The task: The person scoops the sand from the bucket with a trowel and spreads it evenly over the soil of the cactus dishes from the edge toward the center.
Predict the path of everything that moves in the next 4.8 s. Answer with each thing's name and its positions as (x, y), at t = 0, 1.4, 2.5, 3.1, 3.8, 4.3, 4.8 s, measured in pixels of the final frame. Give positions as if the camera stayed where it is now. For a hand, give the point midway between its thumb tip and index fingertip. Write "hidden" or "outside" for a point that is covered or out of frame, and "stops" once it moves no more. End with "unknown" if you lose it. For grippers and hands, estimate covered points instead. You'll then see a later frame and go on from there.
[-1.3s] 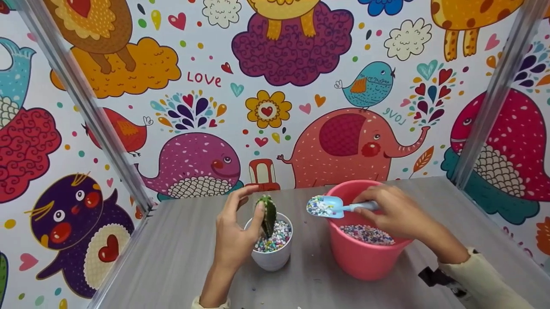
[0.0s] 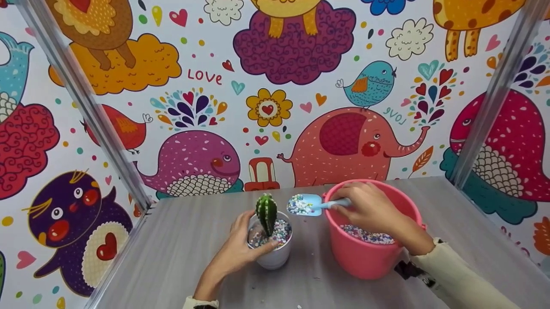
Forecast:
light blue plastic trowel: (315, 205) (305, 209) (302, 212) (301, 212) (303, 211) stops
right hand: (328, 212) (319, 214) stops

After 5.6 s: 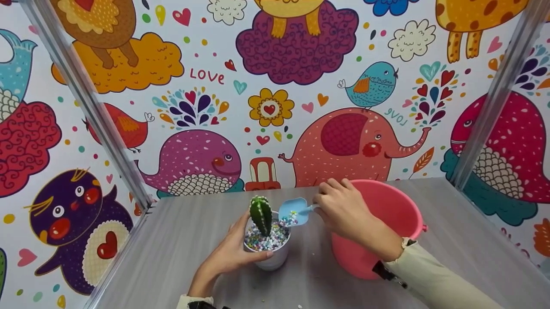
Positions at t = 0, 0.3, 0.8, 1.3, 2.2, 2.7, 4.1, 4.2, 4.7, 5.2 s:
light blue plastic trowel: (302, 211) (303, 211) (301, 212) (298, 210) (297, 209) (299, 208) (301, 207) (301, 208) (303, 206) (319, 199)
left hand: (262, 232) (265, 232) (264, 232) (263, 231) (265, 231) (269, 233) (262, 231) (261, 231) (256, 230) (252, 223)
right hand: (316, 211) (315, 211) (313, 213) (310, 209) (309, 209) (311, 206) (312, 206) (312, 206) (316, 205) (332, 204)

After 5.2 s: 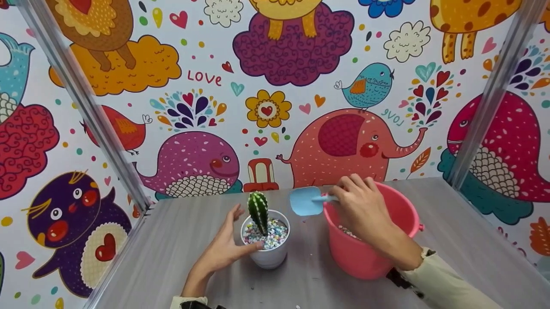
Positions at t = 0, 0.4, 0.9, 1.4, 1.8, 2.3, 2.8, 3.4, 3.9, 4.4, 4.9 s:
light blue plastic trowel: (316, 200) (340, 196) (376, 209) (373, 219) (370, 228) (365, 231) (361, 234) (359, 227) (361, 218) (364, 214) (360, 211)
left hand: (250, 224) (238, 202) (276, 208) (336, 226) (338, 223) (337, 222) (337, 222) (336, 223) (336, 221) (332, 218) (321, 211)
right hand: (330, 204) (358, 205) (391, 216) (382, 221) (375, 227) (373, 233) (371, 239) (370, 231) (375, 224) (380, 221) (377, 219)

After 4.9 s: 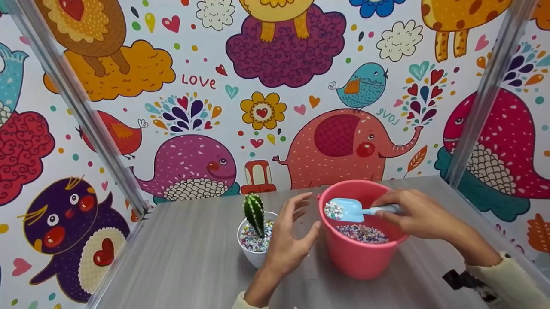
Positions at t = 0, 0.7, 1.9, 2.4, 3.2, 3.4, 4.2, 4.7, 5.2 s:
light blue plastic trowel: (355, 211) (332, 211) (305, 209) (303, 210) (302, 211) (301, 211) (300, 210) (294, 211) (294, 211)
left hand: (316, 212) (248, 198) (258, 231) stops
right hand: (373, 218) (348, 218) (319, 214) (316, 214) (314, 214) (313, 214) (311, 213) (306, 215) (304, 214)

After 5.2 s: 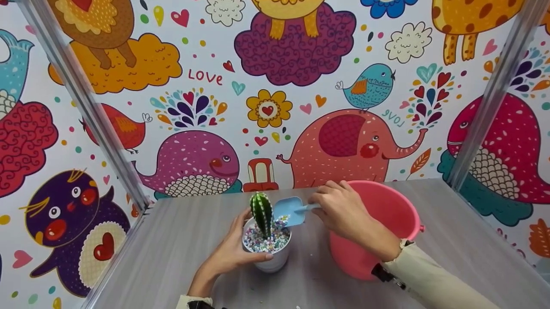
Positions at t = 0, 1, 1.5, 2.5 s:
light blue plastic trowel: (299, 209) (300, 207) (295, 204) (326, 195)
right hand: (310, 213) (310, 209) (305, 209) (338, 209)

